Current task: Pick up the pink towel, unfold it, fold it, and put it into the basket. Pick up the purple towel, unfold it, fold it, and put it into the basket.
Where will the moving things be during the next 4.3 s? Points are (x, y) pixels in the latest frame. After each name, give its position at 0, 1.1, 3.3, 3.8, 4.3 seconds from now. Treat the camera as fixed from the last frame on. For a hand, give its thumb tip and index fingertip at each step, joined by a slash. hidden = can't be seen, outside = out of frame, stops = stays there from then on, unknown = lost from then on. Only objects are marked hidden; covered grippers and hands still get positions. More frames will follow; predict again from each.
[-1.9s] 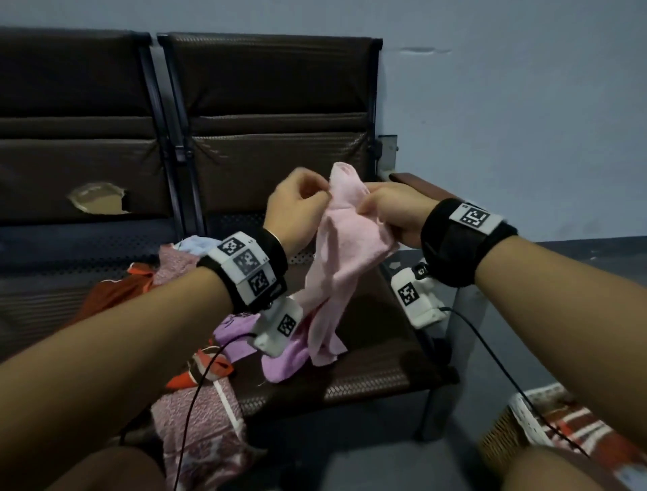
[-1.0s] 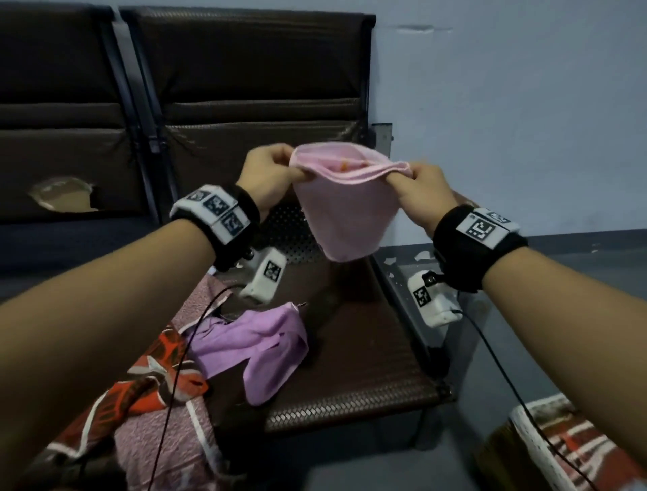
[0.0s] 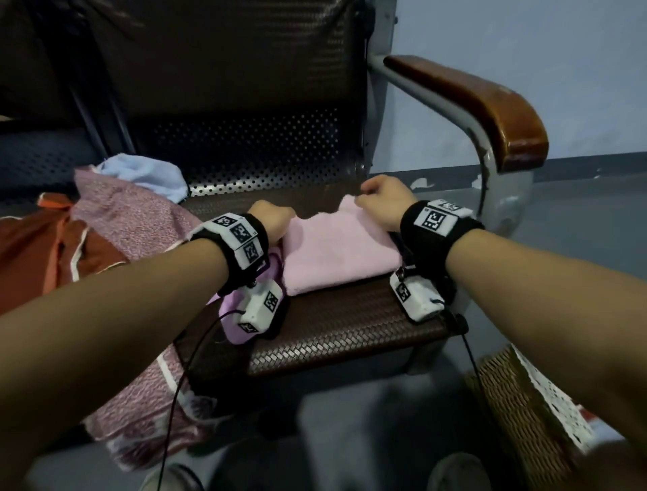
light pink towel: (338, 251) (335, 250) outside outside hidden
purple towel: (241, 309) (241, 309) hidden hidden (228, 284)
left hand: (293, 219)/(291, 229) (289, 229)/(280, 232) outside (615, 278)/(618, 280) (229, 266)/(228, 241)
right hand: (359, 199)/(359, 192) (366, 217)/(372, 195) outside (596, 295)/(578, 302) (269, 260)/(267, 254)

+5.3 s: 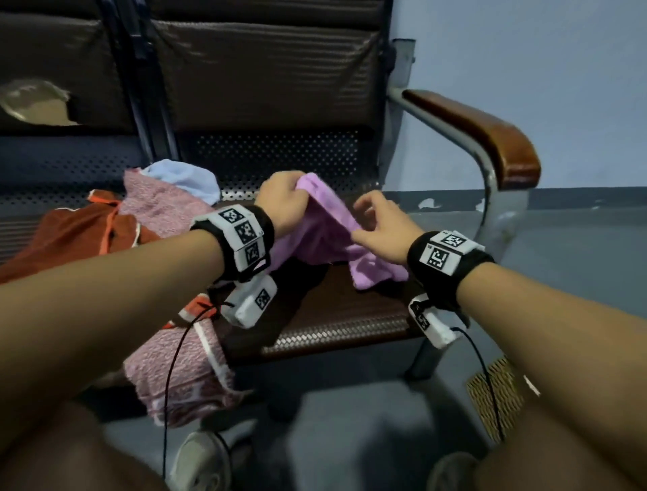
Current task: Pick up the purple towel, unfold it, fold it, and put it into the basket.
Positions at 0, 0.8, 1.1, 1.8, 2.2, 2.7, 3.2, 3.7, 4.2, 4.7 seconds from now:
purple towel: (326, 235) (348, 237) (344, 230) (340, 219) (327, 230) (307, 215) (303, 198) (310, 191) (320, 186) (343, 202)
left hand: (300, 188)/(310, 200) (317, 188)/(325, 184) (342, 163)/(350, 162) (277, 177)/(276, 172) (241, 151)/(247, 149) (187, 153)/(209, 160) (202, 96)/(223, 110) (191, 65)/(187, 78) (252, 32)/(271, 70) (301, 123)/(311, 102)
right hand: (353, 232)/(354, 215) (390, 195)/(384, 183) (363, 231)/(362, 239) (398, 176)/(394, 192) (372, 244)/(385, 248) (393, 187)/(407, 207) (419, 142)/(417, 161) (420, 92)/(409, 94) (382, 78)/(379, 108) (376, 117)/(345, 108)

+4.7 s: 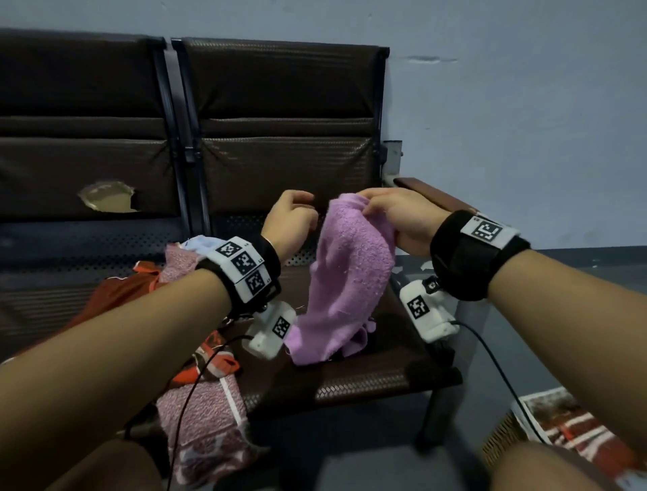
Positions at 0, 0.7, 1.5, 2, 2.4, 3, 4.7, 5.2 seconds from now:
purple towel: (344, 275) (339, 236) (338, 324) (328, 314) (324, 310) (328, 312) (637, 390) outside
left hand: (312, 219)/(320, 203) (318, 157)/(320, 161) (296, 308)/(294, 311) (295, 284)/(288, 282) (306, 348)/(306, 317) (284, 299)/(285, 313) outside/(595, 341) (626, 479)/(598, 472)
right hand: (366, 215)/(344, 209) (376, 182)/(371, 180) (364, 308)/(367, 311) (347, 278)/(350, 275) (349, 337)/(342, 310) (350, 307)/(355, 295) (634, 372)/(617, 361) (641, 468)/(641, 489)

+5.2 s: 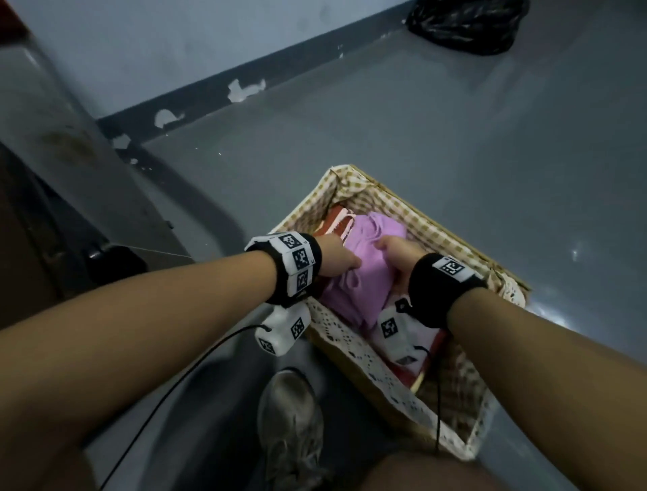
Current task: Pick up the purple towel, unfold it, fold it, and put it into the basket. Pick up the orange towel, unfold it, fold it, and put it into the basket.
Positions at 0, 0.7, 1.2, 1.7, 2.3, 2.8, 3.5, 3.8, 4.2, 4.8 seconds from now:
purple towel: (366, 268) (362, 284) (362, 284) hidden hidden hidden hidden hidden hidden hidden
left hand: (358, 261)/(343, 266) (333, 236)/(330, 240) outside outside outside outside outside outside unknown
right hand: (368, 242)/(375, 254) (357, 214)/(368, 230) outside outside outside outside outside outside unknown

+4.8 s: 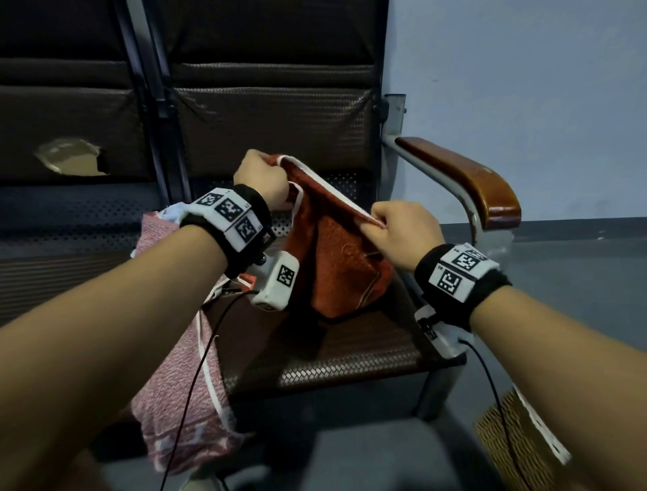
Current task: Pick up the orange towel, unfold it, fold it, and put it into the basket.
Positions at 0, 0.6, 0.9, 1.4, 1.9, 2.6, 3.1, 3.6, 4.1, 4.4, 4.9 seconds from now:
orange towel with white trim: (336, 248) (303, 264) (312, 257) (319, 253) (310, 235) (301, 241) (300, 247) (296, 245) (309, 237) (308, 201) (323, 215)
left hand: (277, 172)/(279, 163) (274, 164)/(280, 178) (308, 172)/(311, 187) (312, 162)/(308, 179) (276, 177)/(289, 167) (225, 183)/(240, 169) (203, 183)/(227, 181) (218, 179)/(216, 184) (220, 120)/(217, 142) (239, 83)/(249, 125) (302, 142)/(311, 131)
right hand: (359, 222)/(381, 233) (310, 249)/(298, 255) (307, 209)/(325, 229) (309, 211)/(321, 228) (351, 184)/(340, 207) (352, 205)/(357, 227) (372, 214)/(376, 230) (374, 222)/(363, 196) (384, 149)/(404, 175) (365, 111)/(368, 151) (350, 164)/(322, 155)

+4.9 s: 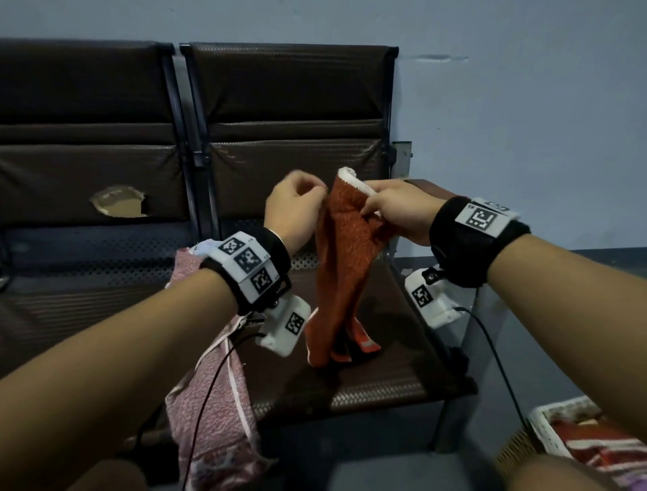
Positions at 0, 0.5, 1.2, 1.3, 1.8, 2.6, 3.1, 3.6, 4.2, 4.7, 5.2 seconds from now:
orange towel with white trim: (346, 263) (346, 283) (338, 308) (340, 323) (336, 307) (333, 310) (345, 315) (351, 324) (417, 293) outside outside
left hand: (325, 198)/(332, 189) (324, 195)/(327, 192) (304, 312)/(302, 316) (305, 325)/(304, 330) (307, 300)/(310, 305) (307, 345)/(310, 309) (314, 311)/(316, 309) (327, 336)/(325, 310) (408, 284)/(398, 249) outside outside
right hand: (365, 215)/(341, 207) (373, 223)/(380, 221) (371, 311)/(373, 315) (374, 327)/(375, 329) (352, 283)/(356, 288) (358, 333)/(352, 316) (371, 306)/(373, 306) (365, 306)/(381, 307) (418, 309)/(406, 287) outside outside

